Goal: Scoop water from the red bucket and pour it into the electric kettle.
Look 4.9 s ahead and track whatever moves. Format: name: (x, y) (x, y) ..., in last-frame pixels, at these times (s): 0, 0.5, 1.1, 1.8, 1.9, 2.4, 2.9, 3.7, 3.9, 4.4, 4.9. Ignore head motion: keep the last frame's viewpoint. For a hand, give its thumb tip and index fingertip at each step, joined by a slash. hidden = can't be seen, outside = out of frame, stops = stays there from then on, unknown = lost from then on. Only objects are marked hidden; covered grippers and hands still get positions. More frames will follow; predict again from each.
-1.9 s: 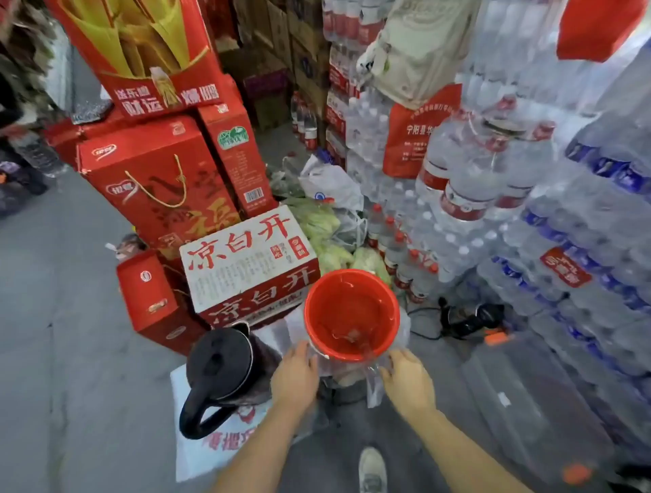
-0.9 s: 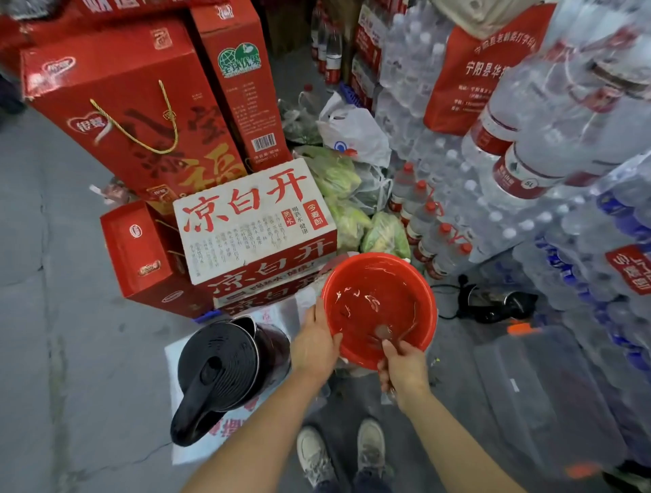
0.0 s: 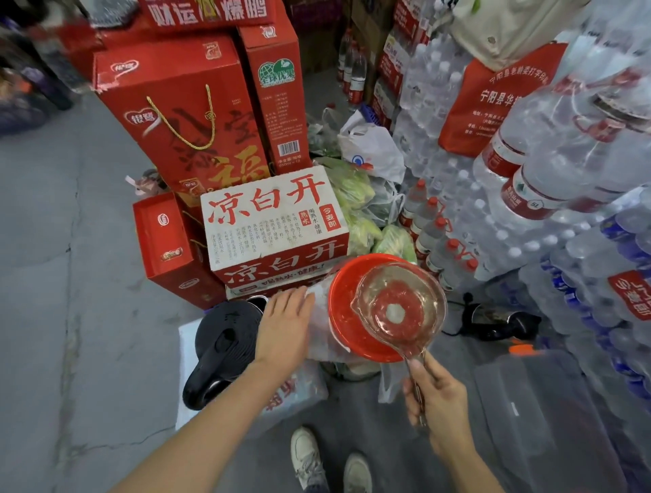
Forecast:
clear plastic water ladle: (401, 313) (381, 299) (315, 310) (273, 313) (270, 314) (256, 319) (251, 323) (401, 310) (399, 306) (377, 310) (372, 313)
black and dark red electric kettle: (234, 344) (254, 342) (243, 352) (227, 359) (223, 361) (220, 364) (220, 367) (233, 360) (239, 352) stops
left hand: (301, 328)/(308, 295) (271, 319)/(246, 295) (233, 361)/(185, 315) (210, 380)/(163, 333) (204, 378)/(160, 336) (185, 376)/(133, 329) (178, 376)/(134, 324) (171, 365)/(132, 330) (170, 367)/(134, 333) (167, 369)/(133, 338) (170, 370)/(145, 336)
right hand: (413, 359)/(409, 339) (402, 349)/(393, 336) (343, 363)/(334, 352) (302, 365)/(300, 329) (298, 366)/(299, 329) (282, 375)/(293, 338) (275, 384)/(281, 341) (413, 338)/(421, 301) (409, 331)/(408, 299) (396, 339)/(405, 319) (399, 363)/(408, 329)

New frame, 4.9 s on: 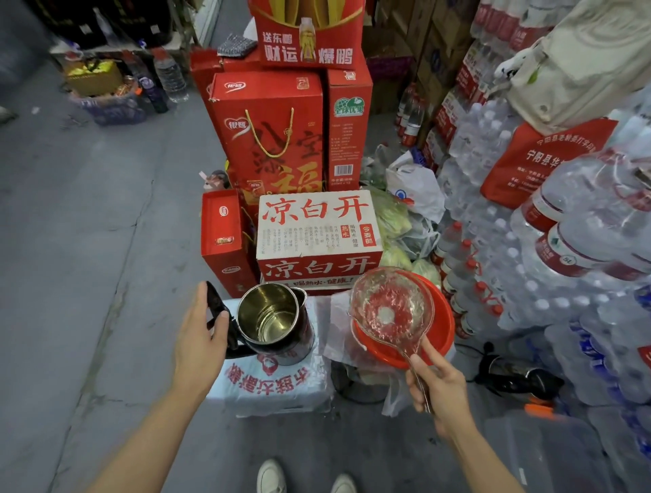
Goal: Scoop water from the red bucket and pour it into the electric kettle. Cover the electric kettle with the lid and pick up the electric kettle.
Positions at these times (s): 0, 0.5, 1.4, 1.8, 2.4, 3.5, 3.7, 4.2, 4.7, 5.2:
clear plastic water ladle: (393, 314) (328, 290) (309, 282) (291, 278) (306, 275) (404, 324) stops
black and dark red electric kettle: (275, 322) (261, 328) (252, 328) (253, 326) (255, 326) (267, 317) (267, 318) (264, 320) (264, 329) (286, 319)
left hand: (226, 310)/(214, 279) (230, 312)/(202, 279) (223, 314)/(195, 281) (222, 315)/(194, 281) (228, 315)/(197, 280) (278, 328)/(263, 296) (272, 341)/(264, 312) (223, 345)/(220, 326) (224, 337)/(222, 330) (226, 310)/(221, 283)
right hand: (410, 360)/(423, 336) (342, 345)/(357, 309) (318, 325)/(324, 289) (319, 346)/(304, 306) (318, 326)/(327, 288) (286, 307)/(294, 288) (286, 316)/(304, 290) (291, 325)/(306, 309) (290, 333)/(300, 306) (327, 331)/(345, 295)

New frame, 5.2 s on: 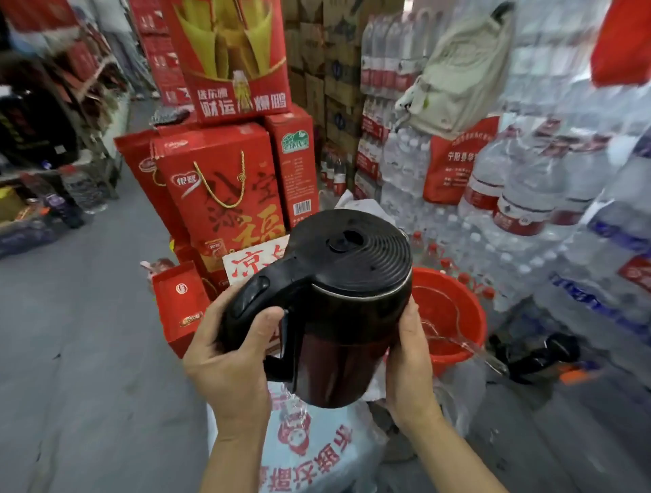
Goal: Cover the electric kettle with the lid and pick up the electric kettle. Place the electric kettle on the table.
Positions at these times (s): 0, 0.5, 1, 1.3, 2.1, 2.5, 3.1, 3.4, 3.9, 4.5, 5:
black and dark red electric kettle: (343, 303) outside hidden hidden hidden hidden hidden hidden hidden hidden hidden
left hand: (273, 299)/(247, 280) outside unknown

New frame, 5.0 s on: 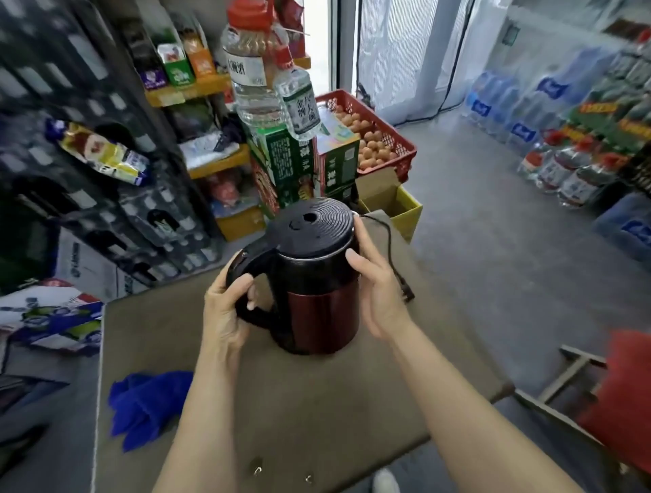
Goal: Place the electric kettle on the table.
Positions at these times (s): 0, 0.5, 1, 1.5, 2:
black and dark red electric kettle: (314, 275) (292, 267) (299, 272) (299, 281) (297, 283)
left hand: (258, 274)/(249, 257) (234, 274)/(231, 263) (235, 270)/(231, 252) (227, 295)/(226, 273) (233, 291)/(229, 275)
right hand: (340, 253)/(350, 217) (320, 252)/(323, 220) (340, 227)/(317, 227) (340, 237)/(331, 240) (335, 242)/(317, 239)

